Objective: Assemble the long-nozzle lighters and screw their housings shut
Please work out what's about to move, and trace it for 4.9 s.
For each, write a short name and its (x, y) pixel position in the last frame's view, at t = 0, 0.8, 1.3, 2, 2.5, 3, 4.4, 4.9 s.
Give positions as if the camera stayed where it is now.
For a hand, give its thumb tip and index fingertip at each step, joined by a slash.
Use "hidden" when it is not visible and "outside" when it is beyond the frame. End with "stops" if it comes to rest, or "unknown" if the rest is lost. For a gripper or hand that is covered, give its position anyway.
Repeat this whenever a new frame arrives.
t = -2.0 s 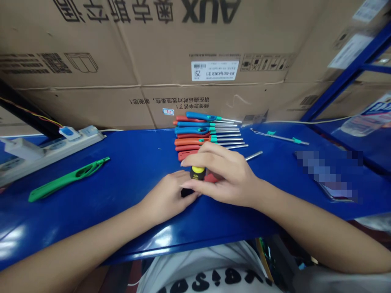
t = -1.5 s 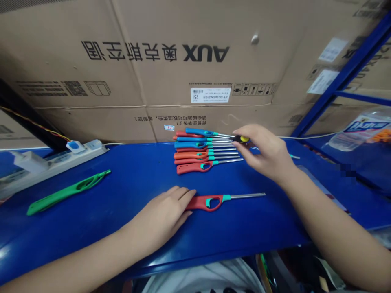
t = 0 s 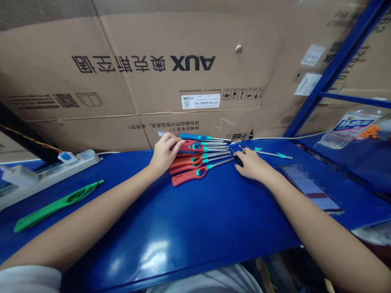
red long-nozzle lighter: (194, 147) (193, 158) stops
green lighter housing half: (60, 203) (60, 203) (60, 203) (60, 203) (96, 207) (131, 211) (188, 191) (191, 190)
green lighter housing half: (61, 206) (61, 206) (61, 206) (61, 206) (96, 210) (131, 215) (187, 195) (190, 186)
left hand: (182, 141)/(184, 143) (189, 182)/(195, 162) (187, 177)/(192, 166) (184, 180)/(190, 161) (103, 193)/(116, 170) (116, 216)/(138, 207) (186, 200)/(188, 189) (184, 198)/(187, 186)
right hand: (236, 164)/(233, 157) (210, 173)/(211, 170) (211, 170)/(210, 168) (214, 172)/(210, 166) (215, 169)/(210, 167) (201, 193)/(196, 184) (203, 198)/(205, 194) (206, 179)/(209, 181)

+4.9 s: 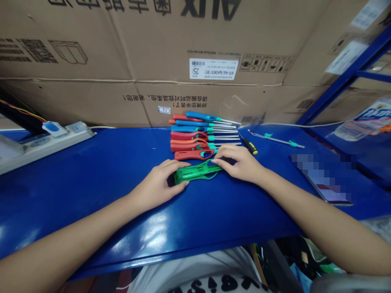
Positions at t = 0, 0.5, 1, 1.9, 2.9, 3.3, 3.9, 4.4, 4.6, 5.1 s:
green lighter housing half: (197, 173) (200, 192) (200, 192) (198, 187) (199, 187) (195, 186) (186, 181) (187, 185) stops
green lighter housing half: (197, 168) (195, 170) (181, 168) stops
metal nozzle tube with wires: (279, 140) (279, 140) (279, 140) (275, 138) (272, 138) (270, 126) (222, 157) (208, 177) (203, 180) (201, 185)
left hand: (188, 181)/(191, 168) (188, 177)/(189, 168) (196, 201)/(198, 189) (191, 195)/(190, 187) (190, 194)/(189, 186) (185, 192)/(186, 185) (184, 191)/(183, 171) (193, 188)/(195, 177) (190, 186)/(197, 181) (193, 192)/(195, 186)
right hand: (214, 162)/(216, 165) (214, 181)/(231, 181) (212, 182)/(228, 180) (262, 137)/(266, 134) (271, 140)/(275, 136) (268, 131)/(268, 129) (222, 157)/(234, 163) (209, 185)/(202, 176) (206, 184)/(202, 182) (205, 191)/(196, 189)

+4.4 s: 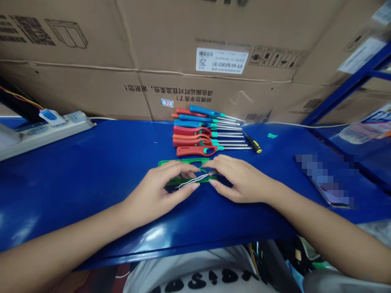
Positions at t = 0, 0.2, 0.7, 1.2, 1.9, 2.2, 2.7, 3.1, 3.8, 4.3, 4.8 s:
green lighter housing half: (191, 181) (192, 181) (190, 183) (189, 186) (199, 176) (193, 178) (193, 180) (193, 182) (192, 187) (193, 190) (193, 191)
metal nozzle tube with wires: (211, 174) (206, 176) (203, 182) (207, 181) (218, 167) (217, 170) (219, 170) (219, 181) (219, 185) (219, 190) (219, 190)
left hand: (196, 185)/(199, 174) (194, 183)/(200, 178) (196, 188)/(199, 182) (199, 191)/(200, 179) (195, 176)/(198, 173) (190, 173)/(191, 170) (186, 173)/(192, 171) (187, 176)/(191, 175) (188, 181)/(193, 180) (188, 183)/(193, 183) (188, 184)/(193, 185)
right hand: (212, 182)/(205, 172) (209, 181)/(205, 179) (208, 188)/(199, 185) (208, 186)/(205, 184) (219, 167)/(229, 173) (218, 172)/(221, 172) (222, 170)/(220, 172) (224, 182)/(222, 184) (224, 185)/(232, 193) (226, 188)/(235, 197) (230, 188)/(234, 196)

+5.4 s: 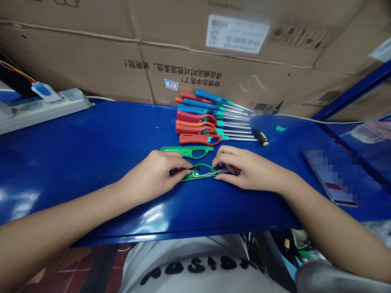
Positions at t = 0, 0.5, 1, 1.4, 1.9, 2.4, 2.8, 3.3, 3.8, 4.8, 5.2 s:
metal nozzle tube with wires: (223, 172) (219, 173) (218, 173) (219, 173) (218, 172) (215, 173) (219, 171) stops
left hand: (190, 170)/(195, 172) (189, 170)/(196, 172) (189, 167)/(196, 169) (191, 166)/(195, 168) (193, 170)/(197, 168) (195, 173)/(199, 171) (194, 172)/(198, 170) (192, 169)/(195, 168) (190, 166)/(195, 167) (186, 179)/(189, 171) (175, 185)/(191, 169)
right hand: (219, 177)/(215, 171) (214, 179)/(212, 176) (213, 179)/(212, 177) (215, 180)/(211, 177) (210, 181)/(204, 175) (202, 182)/(200, 178) (206, 169)/(208, 169) (214, 153)/(217, 155) (212, 156)/(216, 158) (210, 158)/(214, 159) (210, 158)/(213, 160)

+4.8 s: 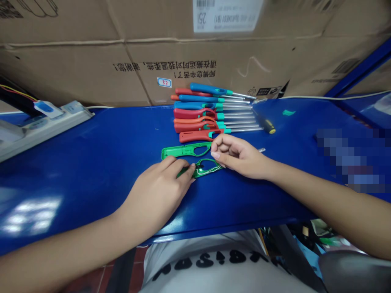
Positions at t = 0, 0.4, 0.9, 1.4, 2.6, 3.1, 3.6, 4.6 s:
left hand: (190, 178)/(192, 169) (179, 186)/(194, 168) (191, 180)/(192, 172) (199, 180)/(202, 164) (190, 175)/(203, 164) (190, 175)/(205, 171) stops
right hand: (211, 155)/(216, 156) (211, 155)/(216, 156) (211, 163)/(209, 157) (210, 166)/(211, 170) (217, 167)/(215, 169) (218, 168)/(217, 169) (222, 168)/(218, 170) (222, 166)/(219, 169)

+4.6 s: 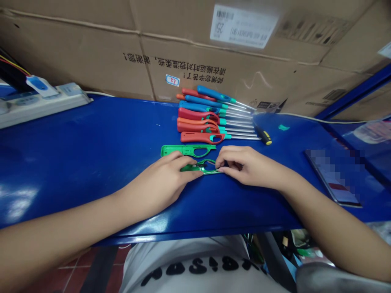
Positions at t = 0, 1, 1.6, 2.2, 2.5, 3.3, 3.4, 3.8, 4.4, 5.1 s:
metal nozzle tube with wires: (226, 168) (226, 169) (242, 166) stops
small teal plastic trigger: (283, 128) (283, 128) (283, 127) (283, 127) (280, 124) (213, 162) (213, 163) (208, 168) stops
left hand: (189, 176)/(205, 174) (193, 176)/(203, 169) stops
right hand: (221, 169)/(218, 172) (215, 173)/(209, 173) (284, 120)/(284, 106) (284, 134)/(282, 128) (280, 123)/(282, 126) (223, 163)/(221, 166) (222, 165)/(220, 167) (216, 168)/(216, 171) (214, 172)/(215, 175) (217, 172)/(215, 174)

